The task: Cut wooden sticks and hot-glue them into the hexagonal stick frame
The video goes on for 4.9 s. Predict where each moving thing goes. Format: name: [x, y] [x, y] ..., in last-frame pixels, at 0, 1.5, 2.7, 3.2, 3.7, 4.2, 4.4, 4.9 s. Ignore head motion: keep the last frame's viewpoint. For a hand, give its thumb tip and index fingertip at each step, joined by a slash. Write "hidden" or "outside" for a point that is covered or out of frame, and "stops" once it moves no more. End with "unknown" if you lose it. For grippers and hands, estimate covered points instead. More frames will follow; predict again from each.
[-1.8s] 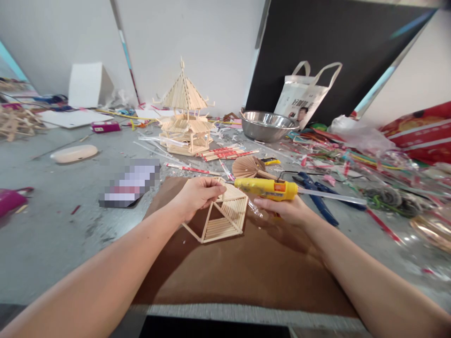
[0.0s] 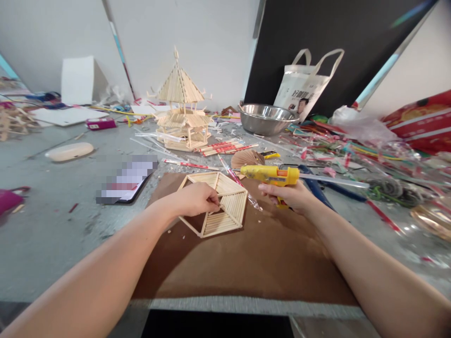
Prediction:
left hand: [218, 210]/[216, 211] [218, 212]/[215, 213] [218, 213]/[216, 213] [218, 213]/[216, 213] [218, 213]/[216, 213] [219, 213]/[215, 213] [219, 209]/[211, 213] [214, 181]/[210, 187]
right hand: [259, 187]/[263, 187] [258, 187]/[262, 186] [258, 188]/[262, 187] [259, 188]/[261, 186] [259, 188]/[262, 188] [259, 188]/[262, 187] [259, 187]/[262, 185] [264, 174]/[269, 176]

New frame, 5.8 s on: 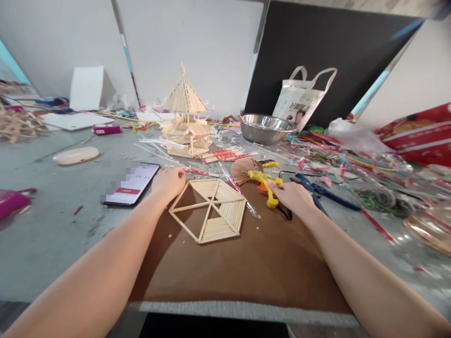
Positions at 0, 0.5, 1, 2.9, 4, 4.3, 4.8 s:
blue-handled cutter: [312, 189] [312, 189] [318, 194] [355, 152] [292, 162] [289, 168] [269, 179]
long wooden stick: hidden hidden hidden hidden [257, 180] [247, 196] [242, 211]
left hand: [183, 176]/[184, 178] [198, 173]/[198, 175] [216, 167]/[222, 164] [220, 169]/[222, 166] [257, 189]/[253, 197] [241, 206]/[234, 210] [226, 219]/[224, 217]
right hand: [267, 183]/[275, 195] [273, 181]/[275, 187] [301, 177]/[302, 182] [334, 162]/[325, 155] [293, 187]/[272, 171] [281, 185]/[272, 174] [260, 194]/[259, 191]

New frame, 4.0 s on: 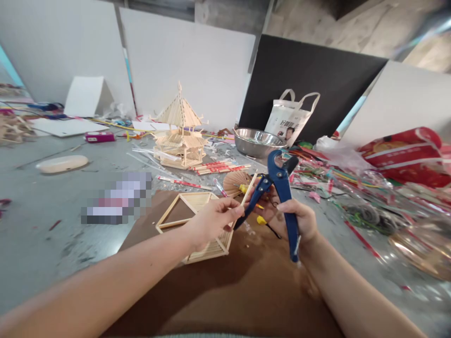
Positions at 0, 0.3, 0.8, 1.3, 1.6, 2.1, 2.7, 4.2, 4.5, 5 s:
blue-handled cutter: [279, 181] [276, 187] [258, 196] [250, 202] [247, 205] [243, 206] [242, 207] [245, 204] [241, 209] [242, 210]
long wooden stick: [246, 196] [237, 213] [232, 228] [231, 227] [229, 229] [228, 229] [227, 229] [235, 176] [244, 188] [243, 188]
left hand: [246, 206]/[242, 214] [230, 223]/[223, 227] [215, 236]/[214, 234] [215, 236]/[214, 232] [214, 236]/[211, 232] [214, 236]/[211, 232] [209, 234]/[209, 232] [222, 191]/[221, 194] [226, 202]/[225, 205] [231, 203]/[224, 203]
right hand: [281, 205]/[261, 189] [269, 203]/[260, 191] [250, 210]/[249, 206] [244, 217]/[247, 214] [244, 220]/[245, 216] [244, 223]/[244, 219] [244, 224]/[242, 220] [245, 219]/[244, 194] [246, 224]/[241, 197] [246, 225]/[241, 200]

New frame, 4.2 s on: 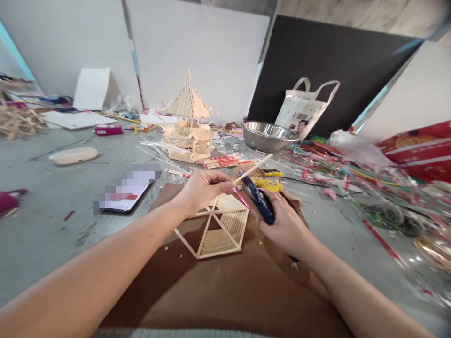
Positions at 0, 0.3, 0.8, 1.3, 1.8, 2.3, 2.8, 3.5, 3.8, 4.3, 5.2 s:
long wooden stick: [250, 170] [260, 182] [259, 183] [258, 182] [258, 180] [262, 183] [261, 185] [264, 185] [264, 188] [261, 184] [264, 187]
left hand: [236, 185]/[234, 188] [240, 197]/[239, 200] [246, 198]/[237, 198] [243, 198]/[231, 209] [243, 195]/[249, 200] [243, 198]/[240, 210] [242, 200]/[246, 206] [240, 199]/[245, 198] [237, 197]/[244, 197] [242, 196]/[238, 211] [240, 200]/[239, 209]
right hand: [259, 216]/[257, 189] [259, 220]/[254, 193] [260, 221]/[254, 196] [260, 223]/[252, 206] [257, 220]/[253, 204] [261, 222]/[253, 196] [261, 222]/[251, 195] [262, 222]/[253, 194] [262, 224]/[251, 192] [263, 225]/[250, 194] [260, 220]/[253, 196]

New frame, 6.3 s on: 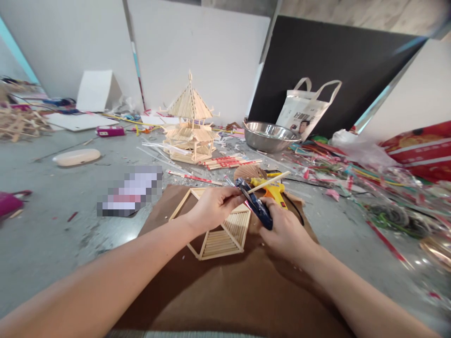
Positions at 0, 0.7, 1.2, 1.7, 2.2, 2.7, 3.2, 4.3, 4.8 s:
blue-handled cutter: [257, 207] [256, 207] [257, 208] [257, 209] [257, 208] [255, 207] [246, 198] [254, 191] [304, 182]
long wooden stick: [266, 184] [263, 186] [264, 187] [266, 189] [265, 188] [259, 183] [246, 177] hidden hidden
short cut-off wooden stick piece: hidden hidden hidden hidden hidden hidden hidden [225, 188] [224, 203]
left hand: [245, 199]/[249, 201] [244, 199]/[237, 212] [244, 199]/[235, 212] [247, 202]/[241, 212] [243, 200]/[242, 209] [240, 196]/[236, 207] [231, 188]/[229, 199] [230, 189]/[225, 200] [225, 212]/[225, 212]
right hand: [263, 223]/[256, 204] [263, 224]/[254, 199] [262, 223]/[254, 199] [263, 225]/[255, 203] [262, 225]/[255, 208] [257, 221]/[254, 215] [244, 213]/[239, 209] [254, 205]/[252, 206] [288, 187]/[304, 183]

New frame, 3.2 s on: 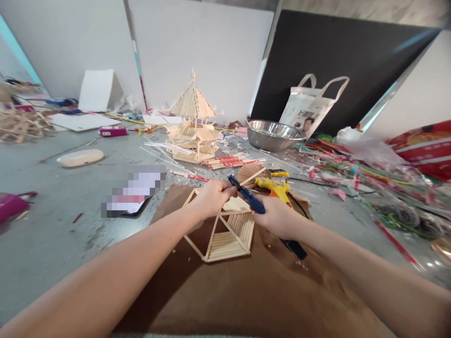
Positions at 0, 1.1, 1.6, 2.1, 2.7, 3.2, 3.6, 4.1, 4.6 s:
yellow hot glue gun: [278, 190] [278, 190] [278, 190] [278, 190] [278, 190] [273, 187] [274, 187] [273, 179] [274, 174]
blue-handled cutter: [252, 199] [260, 192] [312, 182] [320, 193] [319, 200] stops
short cut-off wooden stick piece: hidden [230, 188] [229, 204] [232, 202] [234, 201] [236, 201] [239, 200] [235, 192] [235, 192]
left hand: [236, 188]/[234, 200] [236, 189]/[231, 201] [231, 213]/[230, 213] [236, 210]/[233, 209] [237, 207]/[235, 206] [239, 206]/[237, 206] [241, 205]/[239, 206] [238, 197]/[236, 200] [236, 196]/[237, 199]
right hand: [250, 214]/[245, 210] [260, 206]/[258, 207] [295, 187]/[311, 183] [306, 193]/[331, 196] [307, 193]/[329, 198] [280, 191]/[283, 193] [277, 194]/[286, 189] [277, 192]/[290, 190] [276, 193]/[281, 188]

